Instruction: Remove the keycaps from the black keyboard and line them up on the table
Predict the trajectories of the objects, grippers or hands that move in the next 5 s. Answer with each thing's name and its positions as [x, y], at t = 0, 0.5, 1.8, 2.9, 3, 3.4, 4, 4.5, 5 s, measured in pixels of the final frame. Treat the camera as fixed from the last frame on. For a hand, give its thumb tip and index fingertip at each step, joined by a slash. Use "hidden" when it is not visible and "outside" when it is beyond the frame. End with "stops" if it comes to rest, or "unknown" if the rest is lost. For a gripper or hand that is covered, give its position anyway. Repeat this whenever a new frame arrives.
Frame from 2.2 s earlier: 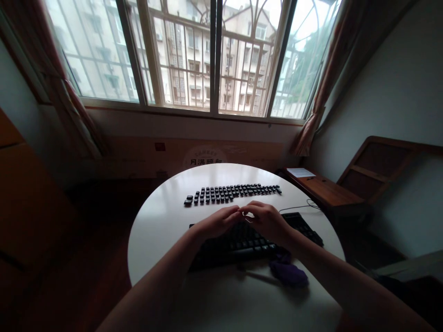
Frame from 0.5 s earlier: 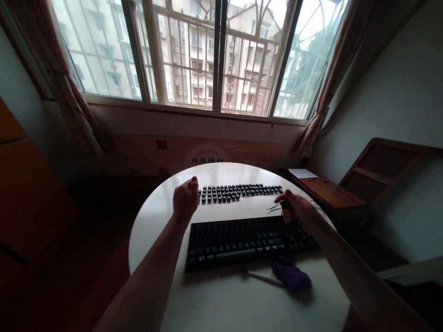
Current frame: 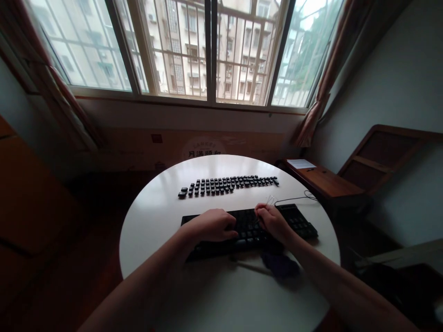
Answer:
wire keycap puller: [264, 215] [255, 224] [248, 226] hidden hidden hidden [275, 198] [270, 211] [265, 219]
small black keycap: hidden hidden [239, 214] [235, 190] stops
left hand: [236, 235]/[228, 235] [235, 235]/[228, 234] [240, 214]/[240, 221] [221, 192]/[213, 208] [221, 192]/[212, 208] [221, 192]/[212, 207] [208, 182]/[203, 198] [227, 215]/[213, 216] [228, 215]/[214, 217]
right hand: [258, 211]/[258, 216] [252, 219]/[252, 225] [245, 221]/[238, 215] [239, 190]/[239, 190] [239, 189]/[239, 190] [238, 188]/[239, 189] [276, 185]/[267, 197] [264, 207]/[265, 214] [261, 216]/[263, 225]

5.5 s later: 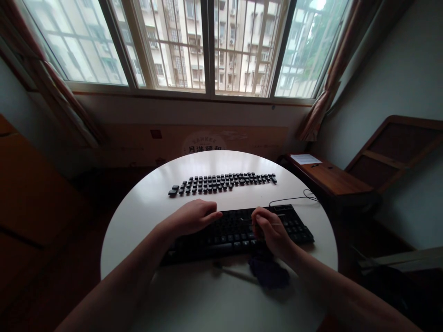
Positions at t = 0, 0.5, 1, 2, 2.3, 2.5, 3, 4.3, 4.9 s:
wire keycap puller: [260, 221] [276, 229] [240, 227] [262, 200] [268, 193] [272, 215] [266, 214] [266, 224] [250, 220]
small black keycap: [237, 219] [230, 213] [228, 214] [234, 187] stops
wide black keycap: hidden hidden hidden hidden hidden hidden hidden [244, 219] [231, 209]
left hand: [222, 217]/[210, 222] [231, 218]/[227, 226] [232, 221]/[235, 227] [195, 184]/[196, 203] [206, 194]/[199, 208] [221, 219]/[217, 218] [239, 234]/[242, 217] [243, 223]/[241, 222] [233, 212]/[235, 224]
right hand: [257, 216]/[256, 226] [265, 223]/[252, 219] [233, 224]/[224, 220] [237, 185]/[235, 184] [269, 179]/[256, 191] [266, 205]/[265, 215] [259, 205]/[261, 218] [261, 219]/[261, 232] [245, 215]/[236, 213]

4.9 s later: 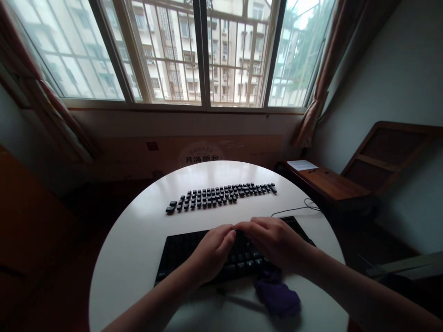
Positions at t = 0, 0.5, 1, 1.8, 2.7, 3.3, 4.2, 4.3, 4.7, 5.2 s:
wire keycap puller: [255, 240] hidden hidden [309, 216] [295, 227] [304, 254] [280, 240] [280, 237] [284, 223] [289, 209]
wide black keycap: [234, 229] [242, 201] stops
small black keycap: hidden hidden hidden hidden hidden [274, 238] [262, 227] [261, 226] [254, 198] [248, 195]
left hand: [236, 231]/[239, 243] [229, 222]/[221, 237] [228, 225]/[213, 242] [246, 256]/[244, 259] [269, 254]/[268, 230] [279, 247]/[272, 245] [263, 237]/[263, 240] [261, 234]/[263, 237] [257, 234]/[247, 245] [255, 243]/[241, 251]
right hand: [250, 235]/[240, 232] [246, 204]/[243, 202] [242, 200]/[240, 198] [304, 204]/[295, 215] [288, 221]/[290, 232] [301, 251]/[296, 262] [273, 237]/[264, 229] [268, 236]/[259, 229] [257, 202]/[254, 200] [251, 197]/[247, 195]

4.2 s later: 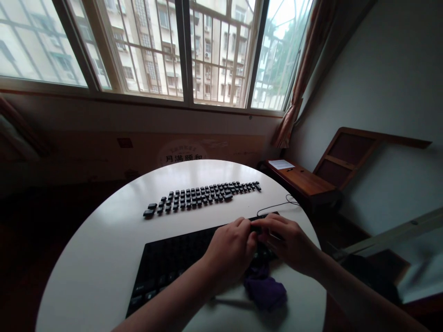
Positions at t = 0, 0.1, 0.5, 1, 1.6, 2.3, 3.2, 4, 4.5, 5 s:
wire keycap puller: [270, 236] [269, 233] [273, 220] [276, 206] [280, 192] [288, 217] [298, 233] [267, 235] hidden hidden
small black keycap: [252, 225] [251, 224] [242, 197] [235, 195] stops
small black keycap: hidden hidden hidden hidden hidden hidden [268, 228] [249, 225] [241, 194] [238, 195]
left hand: [253, 235]/[252, 238] [251, 232]/[252, 235] [246, 232]/[236, 245] [244, 242]/[229, 252] [246, 244]/[235, 251] [261, 255]/[266, 240] [265, 247]/[262, 232] [258, 232]/[253, 240] [246, 228]/[239, 235] [247, 228]/[240, 233]
right hand: [263, 234]/[254, 227] [258, 233]/[249, 227] [245, 201]/[241, 199] [237, 196]/[233, 194] [277, 182]/[266, 188] [280, 206]/[285, 218] [293, 224]/[293, 239] [257, 237]/[246, 233] [243, 196]/[241, 194] [241, 195]/[238, 192]

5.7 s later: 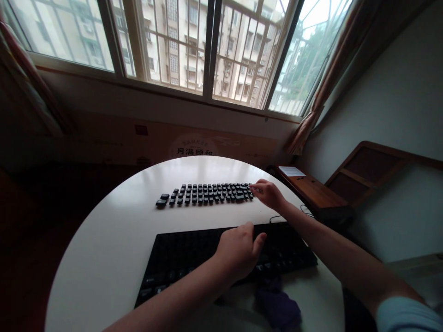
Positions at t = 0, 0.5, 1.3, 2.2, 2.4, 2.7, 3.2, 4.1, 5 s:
wire keycap puller: hidden [324, 228] [312, 224] [343, 229] [335, 280] [342, 269] [299, 257] hidden [356, 242]
small black keycap: hidden hidden hidden [319, 230] [294, 259] [287, 254] [277, 246] [257, 196] [260, 202]
left hand: [263, 235]/[253, 239] [271, 256]/[277, 245] [270, 256]/[275, 246] [274, 257]/[278, 245] [296, 267]/[287, 254] [282, 251]/[276, 258] [289, 253]/[279, 259] [275, 268]/[253, 261] [270, 271]/[256, 257]
right hand: [254, 189]/[250, 187] [319, 217]/[317, 228] [306, 213]/[308, 231] [344, 218]/[340, 239] [337, 276]/[325, 288] [354, 280]/[330, 281] [288, 253]/[277, 246] [258, 198]/[254, 195] [361, 233]/[336, 224]

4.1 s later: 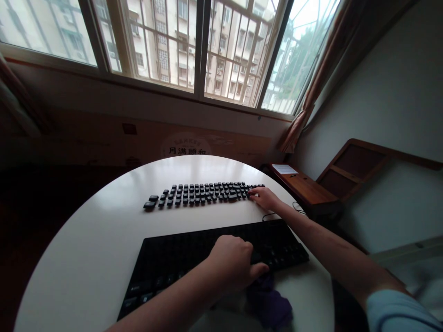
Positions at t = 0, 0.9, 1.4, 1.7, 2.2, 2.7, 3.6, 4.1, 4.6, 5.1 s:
wire keycap puller: hidden [345, 238] [272, 250] [168, 249] [164, 267] [166, 271] [168, 269] [172, 260] [172, 261] [188, 231]
long black keycap: hidden hidden hidden hidden hidden hidden [150, 281] [139, 221] [146, 221] [147, 221]
left hand: [267, 268]/[246, 262] [262, 271]/[249, 257] [177, 226]/[173, 232] [135, 281]/[144, 268] [145, 295]/[156, 284] [147, 293]/[158, 283] [145, 286]/[151, 277] [134, 227]/[137, 220] [144, 223]/[147, 218] [143, 223]/[146, 215]
right hand: [251, 197]/[247, 194] [349, 229]/[326, 221] [268, 260]/[257, 252] [158, 252]/[165, 259] [150, 286]/[155, 285] [154, 284]/[158, 284] [160, 277]/[163, 277] [165, 265]/[168, 268] [161, 270]/[165, 272] [181, 237]/[183, 241]

